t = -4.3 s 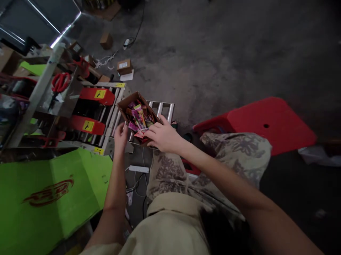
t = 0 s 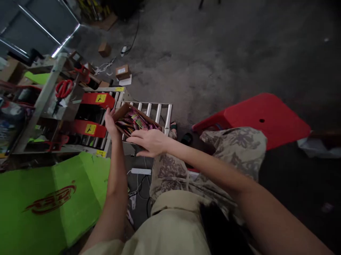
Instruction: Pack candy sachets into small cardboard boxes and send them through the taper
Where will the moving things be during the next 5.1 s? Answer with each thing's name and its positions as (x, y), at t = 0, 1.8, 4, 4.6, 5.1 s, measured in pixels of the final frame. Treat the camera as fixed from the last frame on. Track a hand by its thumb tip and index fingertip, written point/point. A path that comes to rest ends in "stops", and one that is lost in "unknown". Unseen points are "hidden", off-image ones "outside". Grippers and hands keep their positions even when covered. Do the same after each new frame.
small cardboard box of candy sachets: (136, 123) (136, 138) hidden hidden hidden
small cardboard box of candy sachets: hidden hidden hidden (214, 113) (144, 128)
right hand: (138, 152)/(130, 139) (152, 136)/(146, 126) unknown

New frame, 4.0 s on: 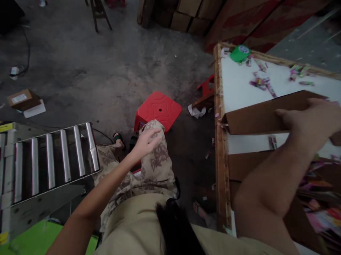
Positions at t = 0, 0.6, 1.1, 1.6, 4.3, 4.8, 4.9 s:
small cardboard box of candy sachets: (274, 115) (87, 134) (39, 176) (58, 165) hidden hidden hidden
small cardboard box of candy sachets: (253, 165) hidden hidden hidden hidden (60, 156) (62, 161)
right hand: (267, 103)/(287, 111) (108, 163)/(101, 167) (55, 187)/(48, 184) (56, 173)/(42, 166) unknown

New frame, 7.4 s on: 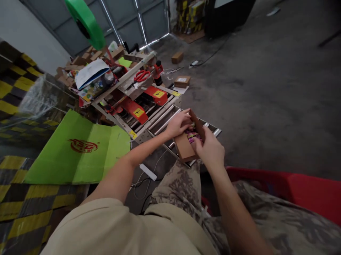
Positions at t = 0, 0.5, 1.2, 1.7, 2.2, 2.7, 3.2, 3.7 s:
small cardboard box of candy sachets: (189, 140) (190, 141) (186, 132) (187, 131) (153, 97) hidden hidden hidden
left hand: (190, 125)/(192, 120) (190, 122)/(189, 117) (198, 162)/(199, 135) (196, 152)/(198, 134) (180, 115)/(172, 103) (196, 156)/(191, 139) (209, 170)/(206, 152) (231, 170)/(229, 153)
right hand: (197, 138)/(203, 126) (192, 138)/(202, 126) (194, 143)/(198, 134) (196, 147)/(200, 137) (211, 168)/(213, 161) outside outside/(305, 249) (324, 248)/(313, 250)

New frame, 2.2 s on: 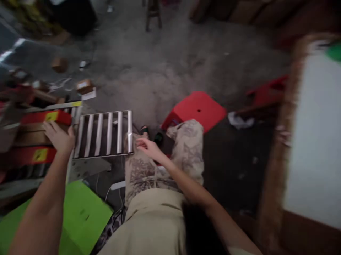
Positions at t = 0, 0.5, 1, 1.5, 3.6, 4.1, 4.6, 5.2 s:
small cardboard box of candy sachets: hidden outside outside outside (98, 131) (100, 139) (100, 136) (105, 137)
left hand: (90, 128)/(74, 123) (129, 147)/(117, 138) (143, 148)/(134, 138) (149, 138)/(141, 128) unknown
right hand: (139, 147)/(137, 142) (197, 137)/(194, 132) (195, 148)/(193, 145) (195, 138)/(195, 142) (106, 152)/(105, 155) (94, 150)/(97, 149) (92, 147)/(93, 145) (98, 138)/(92, 138)

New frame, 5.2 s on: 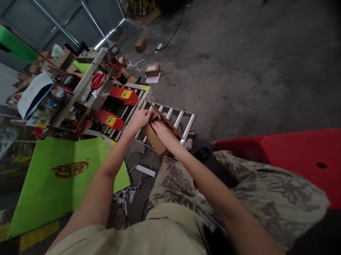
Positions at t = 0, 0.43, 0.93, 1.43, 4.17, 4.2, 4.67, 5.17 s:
small cardboard box of candy sachets: (160, 131) (157, 132) (154, 131) (122, 111) hidden hidden hidden hidden
small cardboard box of candy sachets: hidden hidden hidden hidden (155, 126) (155, 125) (161, 132) (159, 135)
left hand: (150, 112)/(147, 120) (144, 108)/(144, 105) (170, 152)/(165, 132) (138, 110)/(128, 103) unknown
right hand: (155, 130)/(149, 126) (153, 146)/(156, 127) (163, 142)/(168, 125) (201, 150)/(207, 139) (147, 155)/(143, 140) (147, 148)/(144, 136) (148, 135)/(144, 135) (159, 135)/(161, 119)

